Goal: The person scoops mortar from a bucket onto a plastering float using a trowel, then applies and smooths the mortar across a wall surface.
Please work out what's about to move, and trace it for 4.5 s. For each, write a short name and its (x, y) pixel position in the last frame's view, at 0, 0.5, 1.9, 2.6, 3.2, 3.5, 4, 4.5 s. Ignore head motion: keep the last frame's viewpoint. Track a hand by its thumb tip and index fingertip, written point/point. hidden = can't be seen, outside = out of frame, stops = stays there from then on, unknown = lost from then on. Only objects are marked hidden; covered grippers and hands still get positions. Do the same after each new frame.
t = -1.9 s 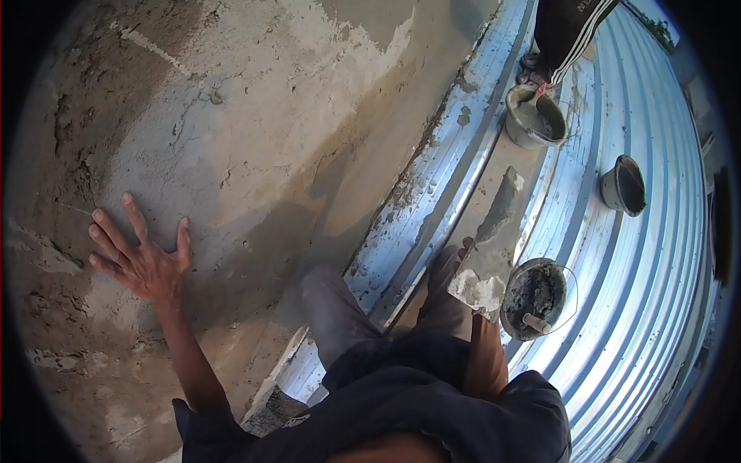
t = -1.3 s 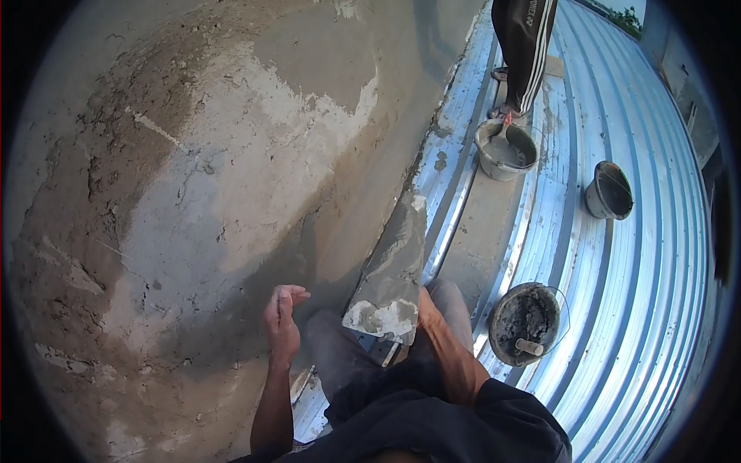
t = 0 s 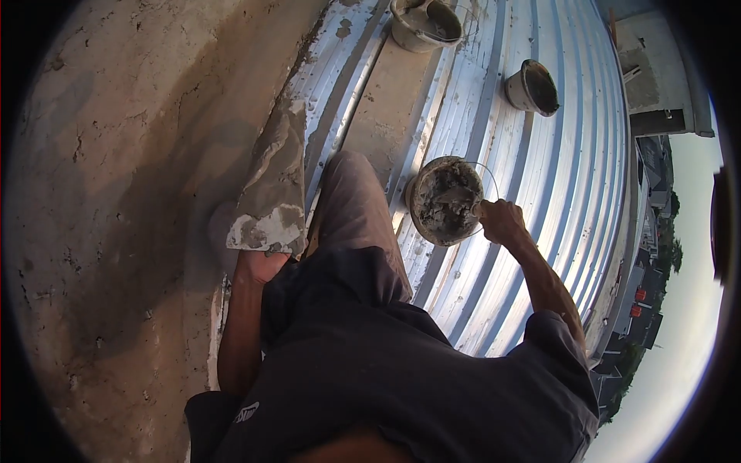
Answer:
rectangular plastering float: (274, 183) (269, 188) (426, 167) (420, 136) (443, 153) (406, 136) (371, 106) (373, 85)
pointed trowel with wooden handle: (465, 210) (439, 217) (475, 198) (465, 177) (513, 189) (493, 223) (456, 212) (479, 223)
left hand: (252, 216)/(277, 207) (247, 221)/(274, 216) (418, 200)/(425, 197) (426, 176)/(432, 171) (438, 180)/(450, 175) (383, 163)/(400, 162) (346, 153)/(362, 144) (330, 103)/(362, 105)
right hand: (483, 222)/(484, 217) (435, 221)/(442, 231) (469, 249)/(462, 236) (438, 236)/(460, 213) (515, 243)/(502, 223) (505, 250)/(502, 255) (445, 225)/(454, 223) (402, 87)/(376, 75)

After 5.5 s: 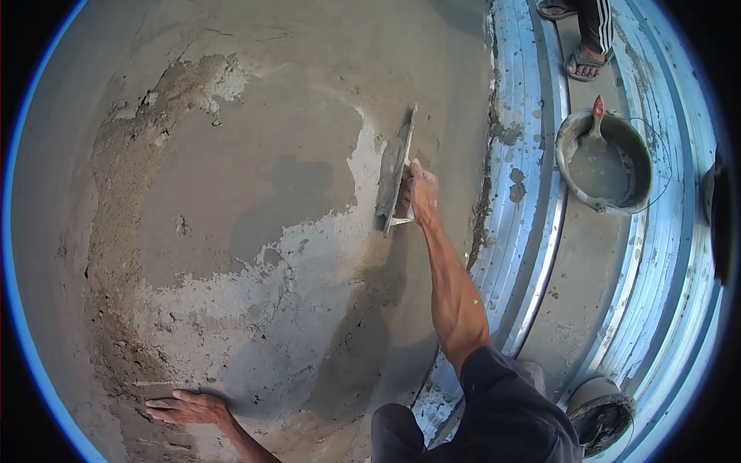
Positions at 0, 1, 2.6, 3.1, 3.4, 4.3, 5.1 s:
rectangular plastering float: (396, 171) (436, 186) (415, 211) (441, 179) (411, 195) (347, 131) (329, 101)
right hand: (413, 167)/(402, 179) (453, 182)/(437, 184) (422, 220)/(424, 223) (453, 180)/(447, 191) (427, 194)/(423, 207) (378, 130)/(384, 136) (347, 95)/(350, 115)

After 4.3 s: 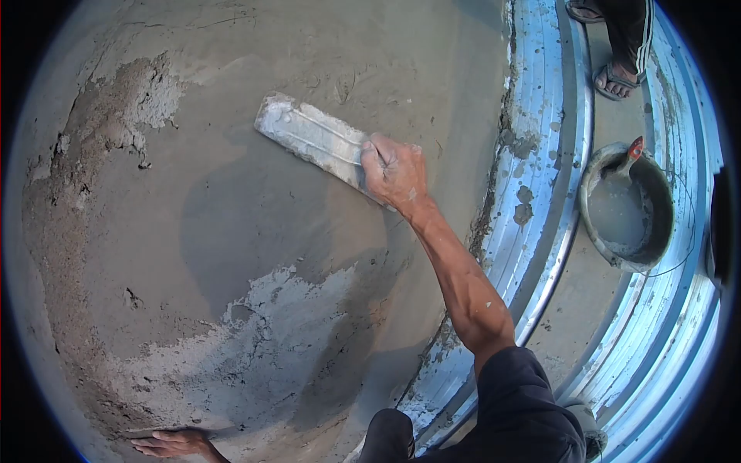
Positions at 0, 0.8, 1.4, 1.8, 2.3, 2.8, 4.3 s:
rectangular plastering float: (330, 146) (305, 109) (440, 119) (369, 151) (299, 92) (437, 152) (432, 123)
right hand: (372, 147)/(378, 153) (330, 103)/(334, 129) (459, 116)/(441, 127) (404, 143)/(400, 168) (340, 78)/(345, 106) (457, 149)/(448, 162) (446, 121)/(444, 136)

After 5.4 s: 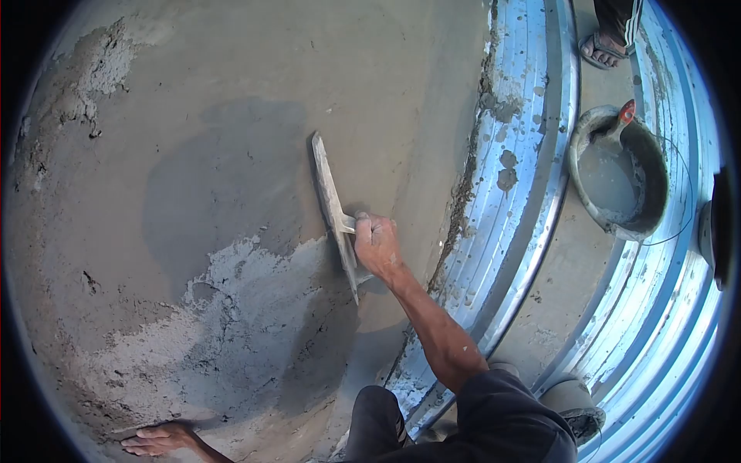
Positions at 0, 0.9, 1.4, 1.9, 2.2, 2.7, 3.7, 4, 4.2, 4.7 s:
rectangular plastering float: (336, 216) (324, 237) (250, 175) (416, 207) (394, 180) (412, 186) (417, 122) (322, 146) (239, 261) (394, 395)
right hand: (367, 213)/(364, 227) (351, 238)/(348, 247) (278, 172)/(287, 189) (430, 202)/(414, 219) (409, 183)/(402, 200) (421, 186)/(416, 203) (433, 114)/(428, 125) (343, 145)/(349, 164) (262, 258)/(274, 263) (406, 391)/(383, 389)

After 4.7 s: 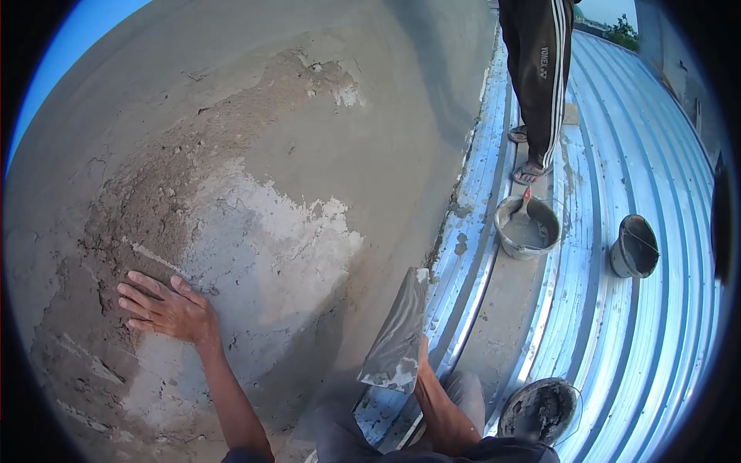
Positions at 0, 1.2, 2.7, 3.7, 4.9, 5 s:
rectangular plastering float: (398, 333) (412, 406) (427, 408) (445, 401) (537, 412) (540, 408)
pointed trowel with wooden handle: hidden (509, 458) (543, 415) (516, 426) (538, 440) (532, 440)
left hand: (172, 278)/(132, 271) (383, 415)/(417, 428) (412, 416)/(427, 420) (429, 415)/(442, 416) (526, 433)/(538, 427) (529, 429)/(541, 424)
right hand: (408, 328)/(392, 325) (433, 401)/(408, 403) (547, 424)/(550, 415) (513, 430)/(510, 437) outside/(535, 457) outside/(533, 457)

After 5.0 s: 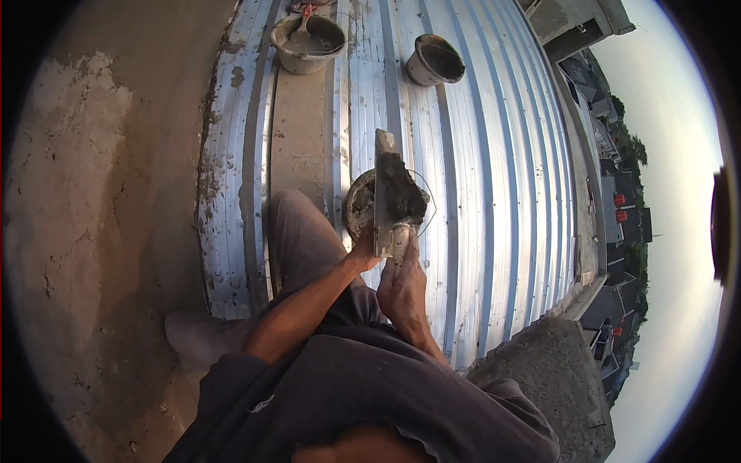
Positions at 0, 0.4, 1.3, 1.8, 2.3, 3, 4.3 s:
rectangular plastering float: (384, 194) (374, 177) (353, 176) (296, 151) (168, 108) hidden hidden
pointed trowel with wooden handle: (402, 211) (403, 197) (405, 220) (375, 198) (408, 201) hidden hidden
left hand: (386, 219)/(396, 211) (379, 204)/(390, 199) (338, 207)/(346, 193) (279, 180)/(290, 167) (159, 142)/(178, 132) unknown
right hand: (396, 259)/(416, 230) (395, 258)/(414, 228) (426, 231)/(422, 240) (375, 192)/(387, 185) (188, 101)/(167, 106) unknown

